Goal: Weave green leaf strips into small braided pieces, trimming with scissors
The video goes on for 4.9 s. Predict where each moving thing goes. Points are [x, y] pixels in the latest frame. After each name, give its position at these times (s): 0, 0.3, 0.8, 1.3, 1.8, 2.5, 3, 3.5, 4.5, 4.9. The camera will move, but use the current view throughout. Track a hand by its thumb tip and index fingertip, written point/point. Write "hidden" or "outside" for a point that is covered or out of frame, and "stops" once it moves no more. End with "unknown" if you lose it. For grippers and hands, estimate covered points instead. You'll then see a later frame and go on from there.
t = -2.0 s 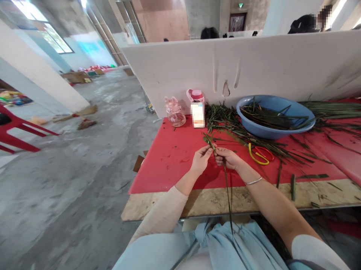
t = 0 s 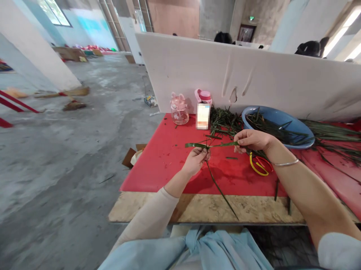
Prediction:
green leaf-strip braid: [207, 148] [211, 149] [213, 150] [214, 150] [216, 150] [200, 143] [202, 146] [210, 150] [210, 152] [213, 152]
left hand: [209, 150]/[207, 153] [211, 152]/[208, 155] [213, 153]/[215, 155] [215, 155]/[214, 156] [217, 155]/[214, 150] [200, 142]/[201, 141] [203, 144]/[202, 140] [211, 151]/[209, 149] [212, 152]/[212, 149] [214, 154]/[212, 150]
right hand: [238, 145]/[236, 149] [228, 135]/[223, 129] [218, 151]/[218, 145] [218, 150]/[216, 149] [218, 150]/[218, 150] [210, 164]/[210, 154] [218, 161]/[217, 156] [215, 154]/[211, 150] [215, 156]/[210, 153] [215, 154]/[212, 155]

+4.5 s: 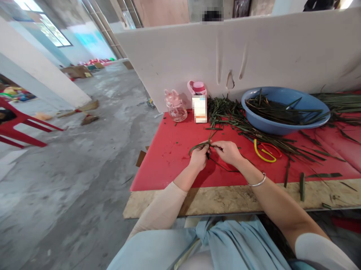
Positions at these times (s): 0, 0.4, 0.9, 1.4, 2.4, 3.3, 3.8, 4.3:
green leaf-strip braid: [209, 145] [212, 145] [211, 145] [213, 148] [214, 146] [220, 154] [221, 151] [217, 147]
left hand: [211, 144]/[211, 142] [213, 146]/[212, 143] [212, 146]/[212, 142] [212, 146]/[214, 144] [214, 143]/[213, 146] [220, 154]/[218, 152] [222, 153]/[221, 152] [218, 147]/[216, 145]
right hand: [215, 148]/[210, 146] [215, 146]/[212, 147] [213, 146]/[210, 147] [212, 147]/[216, 149] [225, 136]/[223, 145] [230, 138]/[228, 144] [238, 134]/[236, 141] [226, 140]/[227, 138]

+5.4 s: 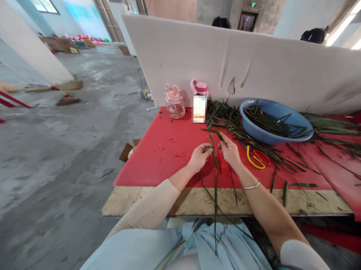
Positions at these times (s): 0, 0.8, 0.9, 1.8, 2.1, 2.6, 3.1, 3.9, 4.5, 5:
green leaf-strip braid: [214, 149] [216, 149] [216, 149] [203, 144] [206, 144] [209, 147] [211, 148] [211, 148] stops
right hand: [220, 143]/[220, 135] [217, 148]/[218, 144] [217, 147]/[219, 145] [217, 161]/[209, 158] [218, 153]/[215, 141] [215, 151]/[209, 152] [212, 151]/[211, 151] [213, 150]/[211, 152] [215, 150]/[211, 150] [216, 149]/[215, 152]

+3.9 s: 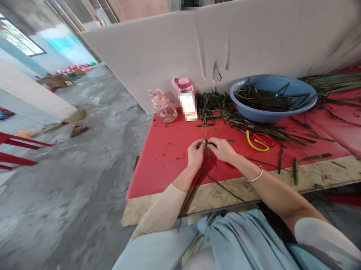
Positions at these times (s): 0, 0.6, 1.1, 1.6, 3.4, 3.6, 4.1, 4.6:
green leaf-strip braid: [206, 143] [209, 144] [208, 143] [205, 142] [199, 139] [197, 139] [208, 144] [205, 143]
right hand: [208, 145]/[208, 147] [211, 144]/[207, 145] [209, 143]/[211, 146] [215, 136]/[214, 137] [219, 137]/[222, 135] [222, 132]/[220, 142] [212, 144]/[211, 143] [217, 144]/[220, 148]

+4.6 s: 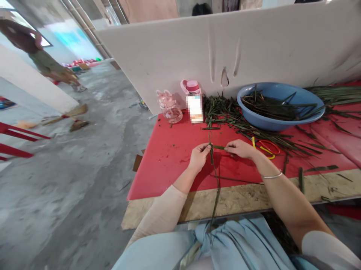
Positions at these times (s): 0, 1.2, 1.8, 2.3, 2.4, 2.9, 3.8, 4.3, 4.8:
left hand: [213, 146]/[212, 145] [213, 148]/[215, 145] [214, 147]/[215, 144] [217, 149]/[220, 146] [217, 149]/[220, 146] [209, 144]/[210, 142] [211, 144]/[210, 141] [214, 147]/[214, 142] [215, 149]/[215, 146]
right hand: [224, 150]/[226, 153] [217, 144]/[216, 144] [215, 145]/[218, 148] [217, 144]/[223, 145] [216, 145]/[221, 145] [218, 146]/[216, 144] [226, 147]/[223, 143] [217, 148]/[213, 146] [218, 149]/[216, 145]

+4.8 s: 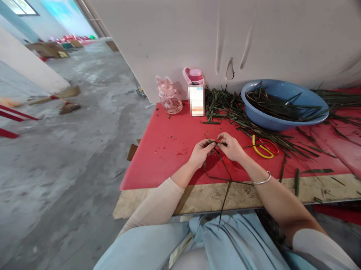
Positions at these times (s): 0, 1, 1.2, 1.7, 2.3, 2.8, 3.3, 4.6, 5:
right hand: [218, 144]/[216, 140] [217, 144]/[216, 146] [218, 143]/[217, 146] [219, 142]/[217, 145] [218, 142]/[215, 142] [215, 144]/[215, 145] [217, 141]/[217, 142] [216, 147]/[215, 142] [217, 150]/[218, 149]

